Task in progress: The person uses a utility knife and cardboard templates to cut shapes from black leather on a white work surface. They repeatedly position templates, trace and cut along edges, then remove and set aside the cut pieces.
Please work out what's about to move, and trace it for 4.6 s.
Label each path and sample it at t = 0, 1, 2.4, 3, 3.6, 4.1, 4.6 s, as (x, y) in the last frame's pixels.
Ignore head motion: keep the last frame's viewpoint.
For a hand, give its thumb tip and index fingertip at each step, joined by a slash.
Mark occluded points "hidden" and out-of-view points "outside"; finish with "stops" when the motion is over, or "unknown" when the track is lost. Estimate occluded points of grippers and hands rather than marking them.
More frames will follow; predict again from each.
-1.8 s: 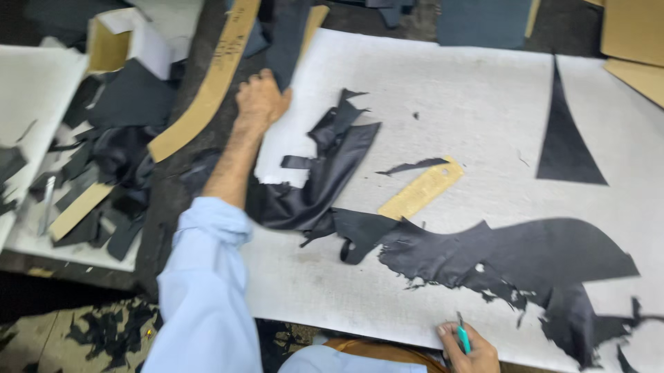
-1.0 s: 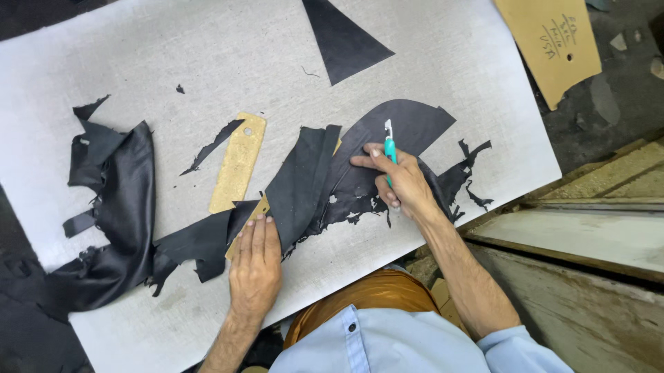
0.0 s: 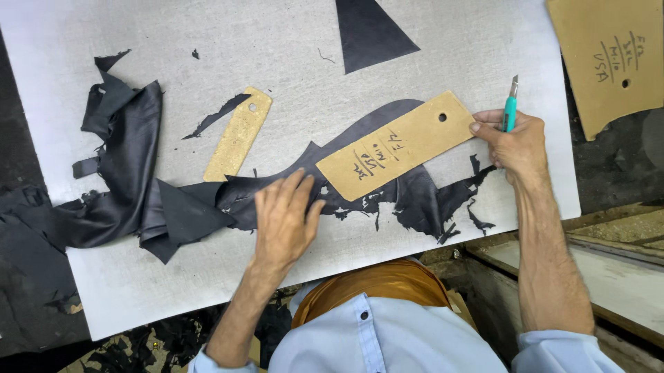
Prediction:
teal utility knife: (510, 109) (445, 184) (397, 183) (493, 150) (367, 136) (509, 77) (485, 188)
left hand: (321, 205)/(307, 177) (293, 157)/(294, 142) (351, 185)/(393, 137) (354, 169)/(393, 138) (420, 237)/(391, 181) (414, 239)/(386, 170) (365, 190)/(347, 142)
right hand: (473, 127)/(477, 121) (442, 194)/(444, 179) (362, 209)/(351, 197) (484, 157)/(482, 146) (332, 162)/(319, 151) (481, 89)/(465, 84) (482, 195)/(488, 186)

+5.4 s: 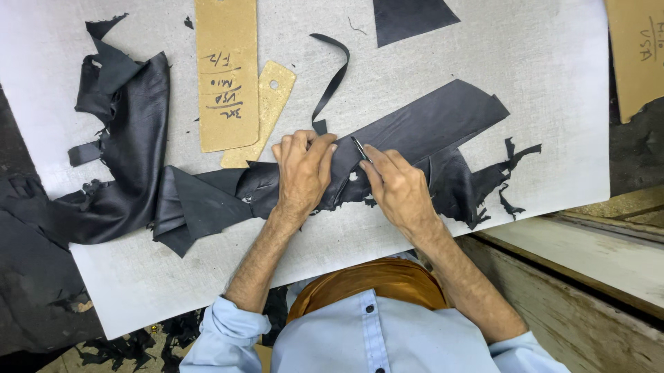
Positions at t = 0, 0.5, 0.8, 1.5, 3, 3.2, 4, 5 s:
teal utility knife: (365, 155) (363, 166) (395, 218) (466, 101) (469, 191) (471, 190) (482, 184) (487, 186)
long ragged black leather scrap: (275, 186) (275, 186) (275, 186) (275, 186) (275, 186) (275, 186) (275, 186) (313, 176)
rectangular black leather panel: (425, 124) (425, 124) (425, 124) (425, 124) (277, 206) (143, 204) (20, 213) (20, 213)
jagged black leather offcut: hidden hidden hidden hidden (441, 164) (441, 163) (442, 159) (452, 177)
left hand: (336, 149)/(335, 137) (334, 150)/(333, 143) (332, 149)/(333, 142) (350, 143)/(337, 133) (272, 192)/(268, 172) (143, 187)/(142, 167) (76, 269)/(58, 265) (389, 192)/(387, 183)
right hand: (364, 166)/(368, 147) (367, 179)/(366, 161) (391, 226)/(392, 209) (468, 106)/(469, 92) (441, 182)/(464, 177) unknown

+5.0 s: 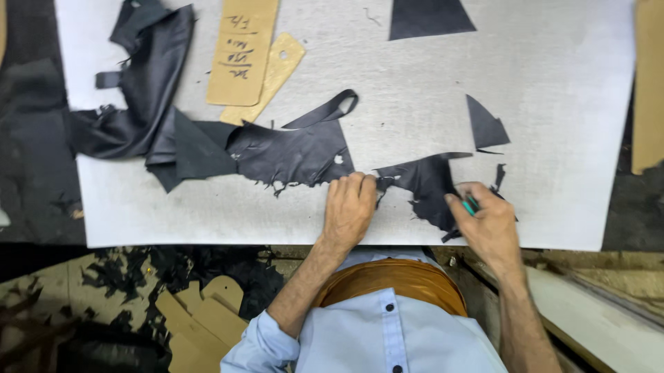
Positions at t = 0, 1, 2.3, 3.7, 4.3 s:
teal utility knife: (469, 206) (429, 169) (393, 239) (391, 236) (478, 220)
narrow yellow template: (270, 78) (270, 78) (270, 78) (271, 81) (413, 220)
wide black leather panel with gray backing: (192, 150) (269, 172) (215, 150) stops
long ragged black leather scrap: (299, 153) (377, 170) (333, 162) stops
jagged black leather offcut: (431, 186) (575, 172) stops
left hand: (369, 187)/(369, 178) (357, 209)/(341, 169) (266, 89)/(222, 50) (277, 110)/(252, 79) (382, 219)/(388, 208)
right hand: (452, 198)/(458, 192) (409, 172)/(432, 139) (380, 215)/(401, 195) (385, 217)/(399, 201) (443, 207)/(448, 187)

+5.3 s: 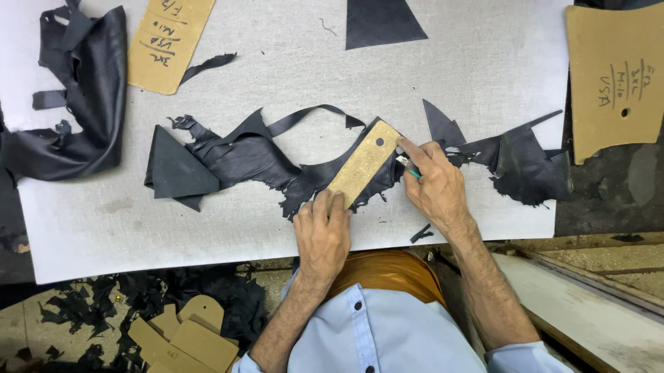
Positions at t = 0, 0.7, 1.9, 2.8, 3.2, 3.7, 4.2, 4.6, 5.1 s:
teal utility knife: (411, 169) (443, 172) (333, 275) (368, 256) (428, 210) (367, 160) (412, 105) (474, 117) (409, 145)
narrow yellow template: (361, 166) (361, 165) (353, 160) (353, 160) (353, 160) (353, 160) (353, 160) (353, 160) (303, 136)
long ragged black leather scrap: (290, 174) (290, 174) (290, 174) (290, 174) (290, 174) (290, 174) (290, 174) (290, 174) (237, 149)
left hand: (347, 214)/(338, 194) (342, 213)/(333, 190) (346, 204)/(385, 145) (340, 185)/(383, 145) (368, 223)/(370, 181) (427, 245)/(381, 207) (421, 237)/(369, 192) (388, 213)/(359, 180) (321, 175)/(293, 147)
right hand: (412, 170)/(404, 144) (433, 178)/(439, 151) (332, 271)/(339, 256) (366, 258)/(360, 235) (414, 207)/(413, 195) (344, 202)/(328, 194) (388, 138)/(372, 137) (456, 124)/(460, 105) (392, 151)/(407, 128)

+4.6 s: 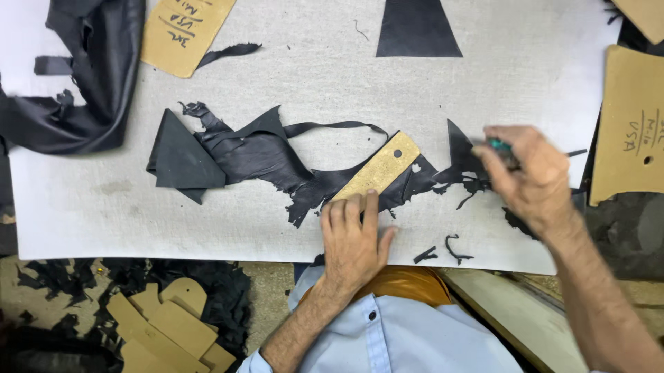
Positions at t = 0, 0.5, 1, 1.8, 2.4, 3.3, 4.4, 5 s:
teal utility knife: (498, 146) (425, 164) (516, 121) (315, 246) (351, 209) (289, 214) (338, 231) (464, 272)
narrow yellow template: (378, 172) (321, 143) (322, 136) (321, 145) stops
long ragged black leather scrap: (272, 161) (245, 147) (253, 145) (251, 154) stops
narrow black leather strip: hidden (370, 177) (470, 71) (243, 238) (241, 224) (264, 215) outside outside
jagged black leather offcut: (542, 205) (542, 205) (553, 213) (388, 225) (316, 238) (325, 239) (340, 199) (408, 245)
left hand: (394, 230)/(370, 192) (331, 181)/(305, 150) (359, 198)/(320, 156) (212, 247)/(225, 242) (236, 226)/(242, 236) (253, 253)/(261, 211) outside (204, 209)/(197, 184)
right hand: (478, 150)/(485, 132) (408, 168)/(426, 146) (488, 104)/(497, 107) (302, 246)/(306, 236) (320, 211)/(334, 189) (284, 228)/(291, 212) (310, 216)/(340, 210) (444, 245)/(452, 239)

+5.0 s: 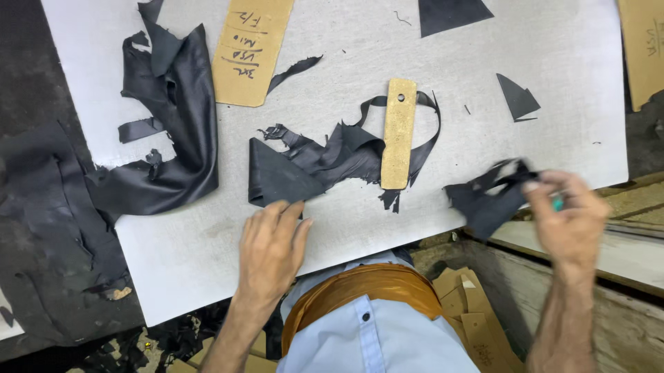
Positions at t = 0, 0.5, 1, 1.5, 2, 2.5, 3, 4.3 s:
teal utility knife: (557, 202) (375, 141) (484, 126) (507, 158) (371, 200) (426, 169) (403, 140) outside
wide black leather panel with gray backing: (280, 174) (257, 175) (274, 187) (309, 181) (332, 178) (330, 178) (323, 164) (264, 27)
long ragged black leather scrap: (342, 155) (328, 160) (419, 126) (456, 141) stops
jagged black leather offcut: (490, 199) (564, 128) (564, 128) (564, 128) (564, 128) (564, 128) (564, 128) hidden
left hand: (305, 221)/(294, 199) (258, 196)/(254, 184) (258, 209)/(258, 203) (273, 165)/(277, 164) (321, 158)/(309, 166) (266, 196)/(257, 191) (251, 180)/(248, 169) (253, 104)/(243, 88)
right hand: (528, 186)/(533, 179) (368, 143)/(374, 130) (457, 91)/(456, 97) (483, 118)/(486, 121) (352, 209)/(351, 184) (400, 171)/(405, 153) (390, 143)/(388, 140) outside

